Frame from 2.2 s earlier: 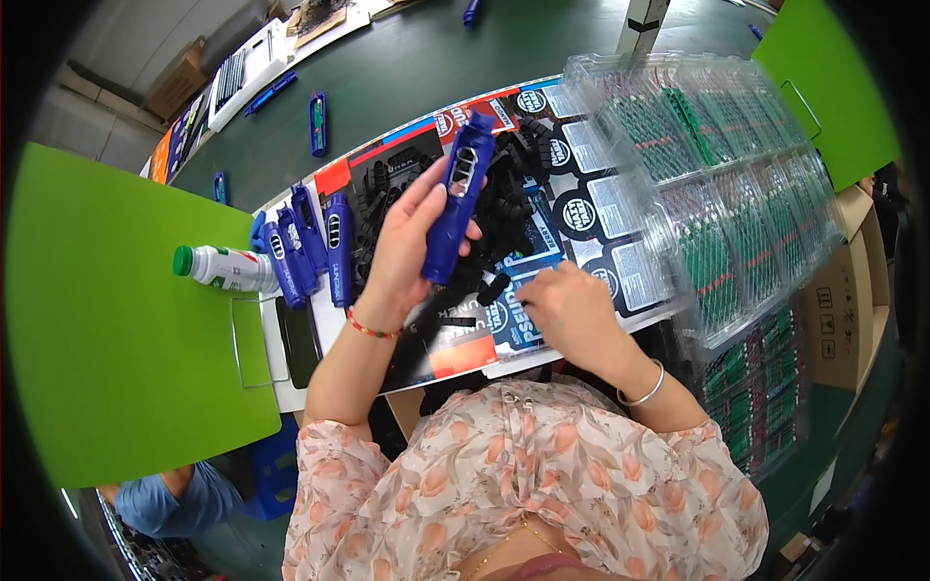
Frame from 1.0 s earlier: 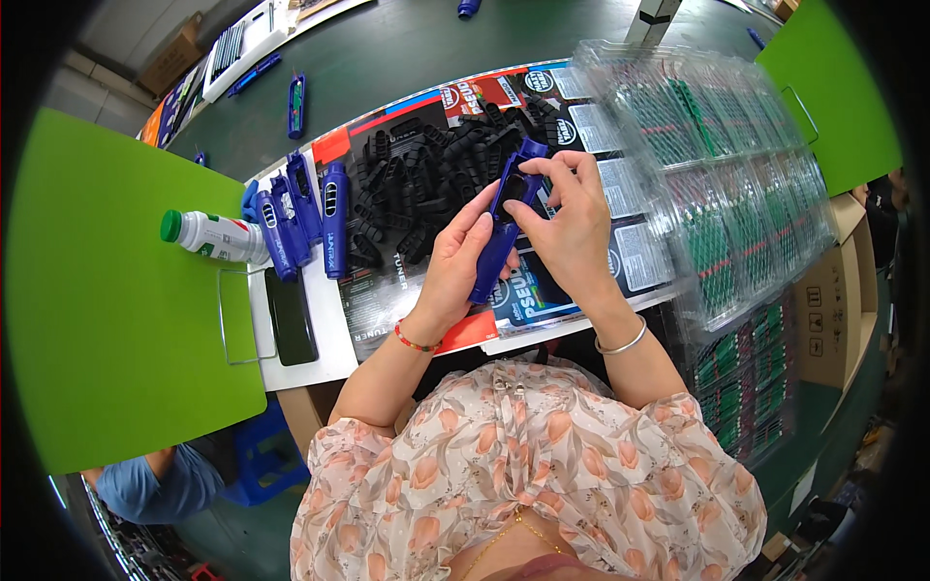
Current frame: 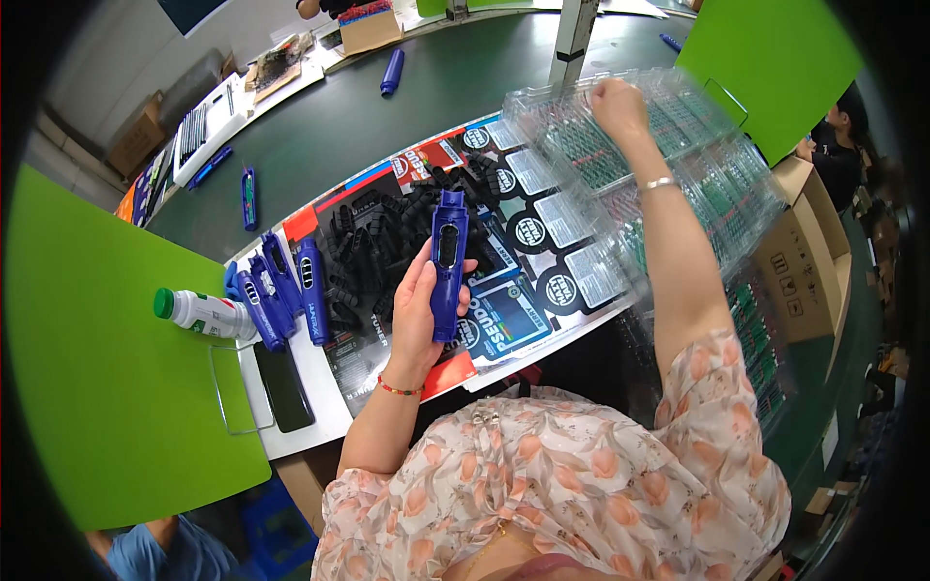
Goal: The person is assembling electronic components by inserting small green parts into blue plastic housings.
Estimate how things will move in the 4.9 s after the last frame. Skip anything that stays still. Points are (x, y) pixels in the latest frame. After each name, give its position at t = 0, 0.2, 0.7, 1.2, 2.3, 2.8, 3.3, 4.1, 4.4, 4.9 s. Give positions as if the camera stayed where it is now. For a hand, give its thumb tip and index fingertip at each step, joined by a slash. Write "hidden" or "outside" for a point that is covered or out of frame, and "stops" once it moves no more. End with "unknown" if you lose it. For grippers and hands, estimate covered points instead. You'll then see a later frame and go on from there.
blue plastic housing: (448, 266) (434, 263) (433, 262) (432, 267) (438, 243) (308, 147) (294, 155) (280, 179) stops
blue plastic housing: (314, 288) (314, 288) (314, 288) (314, 288) (314, 288) (314, 288) (314, 288) (293, 249) (418, 268) (440, 279)
green circuit board: hidden (607, 128) (550, 118) (449, 273) (435, 232) (307, 137) (294, 146) (280, 177) stops
black button insert: hidden hidden hidden hidden hidden hidden hidden (482, 208) (447, 224) (443, 259)
left hand: (428, 262)/(434, 233) (419, 264)/(425, 235) (418, 256)/(429, 229) (423, 259)/(435, 228) (440, 253)/(427, 215) (307, 148)/(300, 136) (286, 158)/(266, 155) (314, 277)/(288, 250) (393, 269)/(401, 237) (425, 274)/(430, 245)
right hand: (587, 96)/(589, 96) (599, 116)/(607, 109) (563, 96)/(565, 71) (476, 242)/(478, 219) (467, 239)/(484, 180) (523, 238)/(521, 226) (483, 209)/(494, 201) (495, 216)/(499, 194) (454, 236)/(450, 220) (447, 256)/(445, 242)

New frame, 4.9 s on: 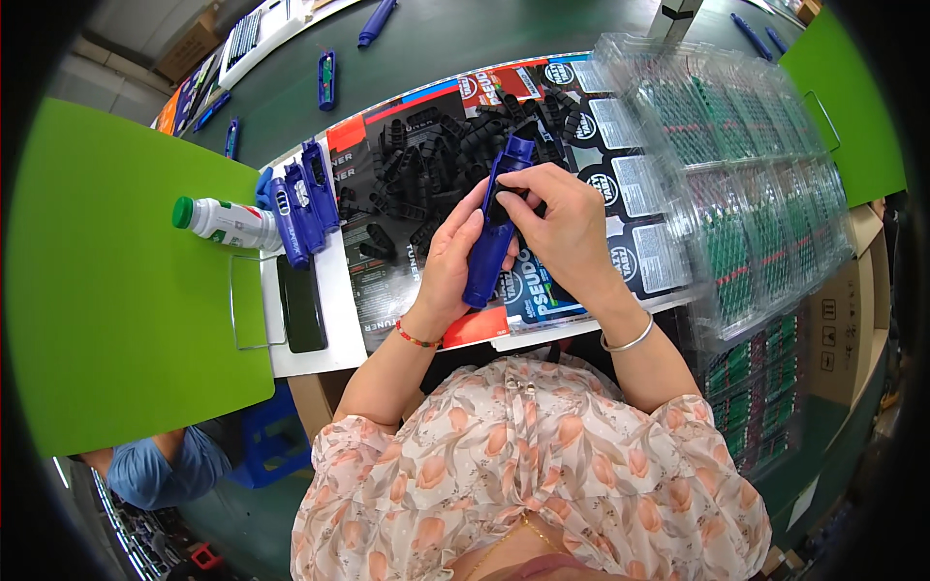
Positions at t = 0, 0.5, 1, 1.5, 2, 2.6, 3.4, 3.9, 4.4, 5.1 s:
blue plastic housing: (496, 222) (501, 226) (487, 222) (487, 219) (475, 216) (476, 215) (479, 219) (481, 228) (481, 230) (480, 187)
green circuit board: hidden hidden hidden (700, 30) (546, 174) (463, 238) (468, 229) (470, 237) (472, 237) (479, 172)
black button insert: (504, 200) (512, 200) (490, 195) (490, 197) (479, 189) (487, 189) hidden hidden hidden hidden
left hand: (479, 213)/(492, 180) (504, 229)/(496, 182) (485, 216)/(483, 178) (470, 206)/(486, 178) (451, 200)/(472, 170) (458, 203)/(478, 172) (463, 205)/(482, 172) (468, 210)/(491, 179) (470, 208)/(493, 179) (480, 191)/(470, 147)
right hand: (509, 199)/(511, 182) (513, 203)/(521, 184) (709, 79)/(713, 76) (690, 43)/(698, 40) (550, 154)/(568, 150) (513, 195)/(513, 165) (502, 191)/(502, 169) (508, 193)/(508, 171) (511, 194)/(510, 171) (546, 210)/(575, 143)

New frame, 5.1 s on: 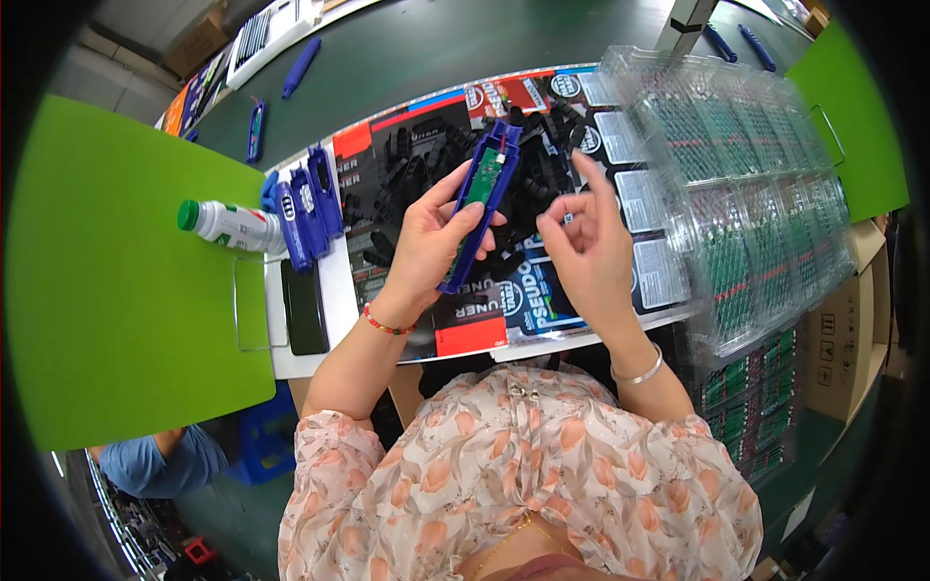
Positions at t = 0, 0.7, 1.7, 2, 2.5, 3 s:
blue plastic housing: (481, 203) (378, 62) (462, 71) stops
green circuit board: (481, 189) (383, 47) (464, 69) (464, 69) hidden hidden
clear plastic tray: (729, 182) (731, 182) (742, 173) (738, 173) (624, 186) (266, 429)
left hand: (482, 205)/(474, 160) (384, 63)/(379, 45) (631, 108)/(618, 113) (678, 139)/(654, 111) (431, 353)/(378, 286) (305, 548)/(289, 540)
right hand: (547, 225)/(577, 160) (796, 297)/(820, 300) (822, 287)/(823, 278) (799, 300)/(814, 286) (720, 381)/(759, 337) (469, 498)/(447, 459)

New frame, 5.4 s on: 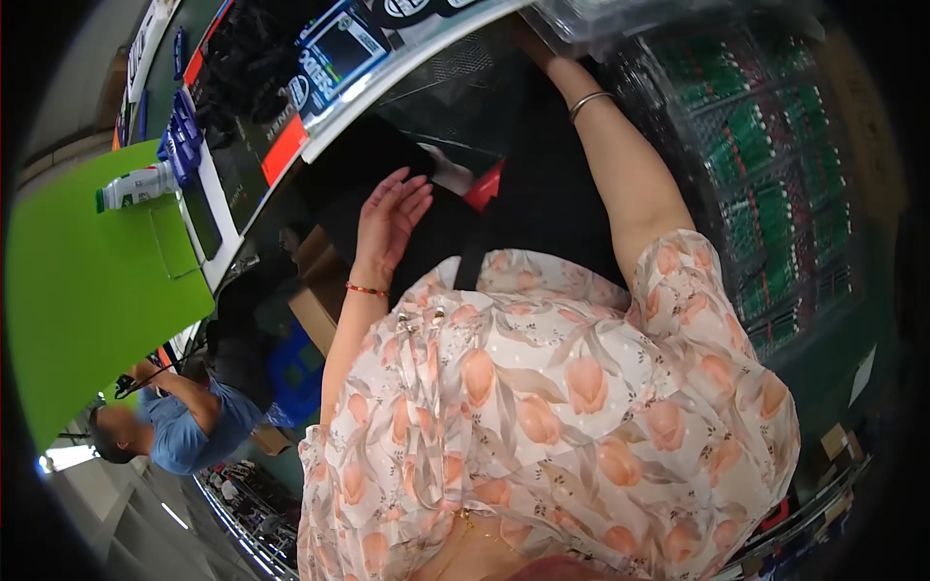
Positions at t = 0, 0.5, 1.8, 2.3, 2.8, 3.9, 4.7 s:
left hand: (397, 185)/(406, 169) (379, 209)/(388, 195) (259, 137)/(264, 117) (191, 107)/(184, 111) (206, 29)/(197, 29) outside (247, 54)/(290, 17)
right hand: (506, 10)/outside (552, 17)/(543, 10) (398, 51)/(379, 25) (337, 67)/(325, 57) unknown

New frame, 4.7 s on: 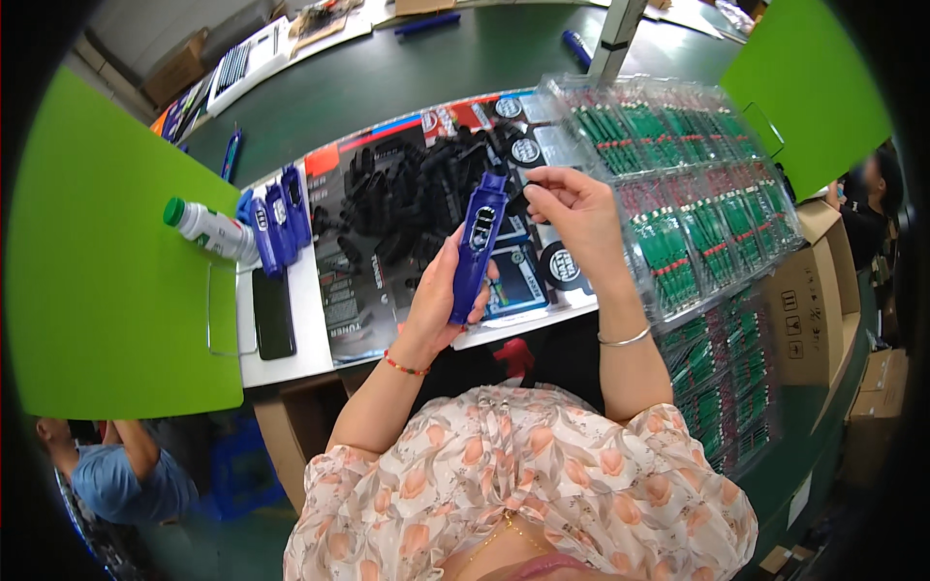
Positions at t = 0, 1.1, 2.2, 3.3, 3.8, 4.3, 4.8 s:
green circuit board: hidden hidden hidden (547, 111) (471, 249) (463, 260) (457, 259)
black button insert: (520, 180) (494, 233) (481, 236) (479, 235) (478, 232) (476, 231) hidden
left hand: (453, 241)/(476, 221) (489, 267)/(481, 234) (455, 252)/(472, 229) stops
right hand: (528, 189)/(525, 180) (497, 242)/(506, 190) (609, 112)/(609, 106) (594, 72)/(607, 52) (521, 208)/(520, 182) (503, 223)/(500, 202) (490, 230)/(486, 208)

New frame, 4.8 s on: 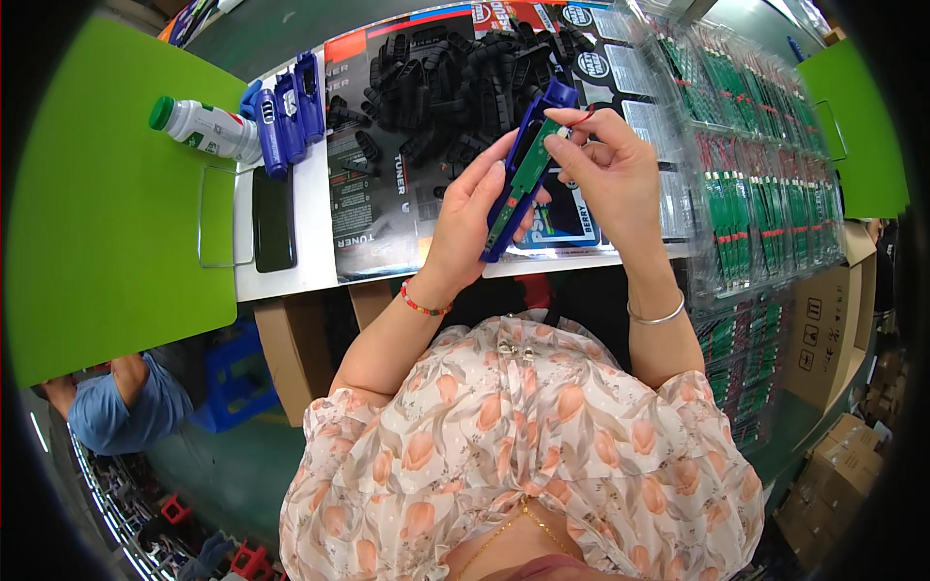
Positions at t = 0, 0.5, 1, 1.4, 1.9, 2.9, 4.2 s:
blue plastic housing: (525, 171) (537, 154) (408, 108) (378, 10) outside outside outside
blue plastic housing: outside outside outside outside outside (537, 30) (575, 156)
green circuit board: (526, 177) (535, 148) hidden hidden hidden outside outside
black button insert: hidden hidden hidden hidden hidden (590, 42) (583, 134)
left hand: (498, 162)/(517, 134) (519, 179)/(516, 127) (413, 127)/(437, 75) (370, 21)/outside outside (509, 10)/(529, 10) (546, 154)/(563, 131)
right hand: (552, 145)/(550, 118) (539, 145)/(553, 105) (553, 132)/(564, 96) (570, 137)/(577, 108) (575, 113)/(585, 96) (604, 55)/(607, 43) (736, 157)/(735, 152)

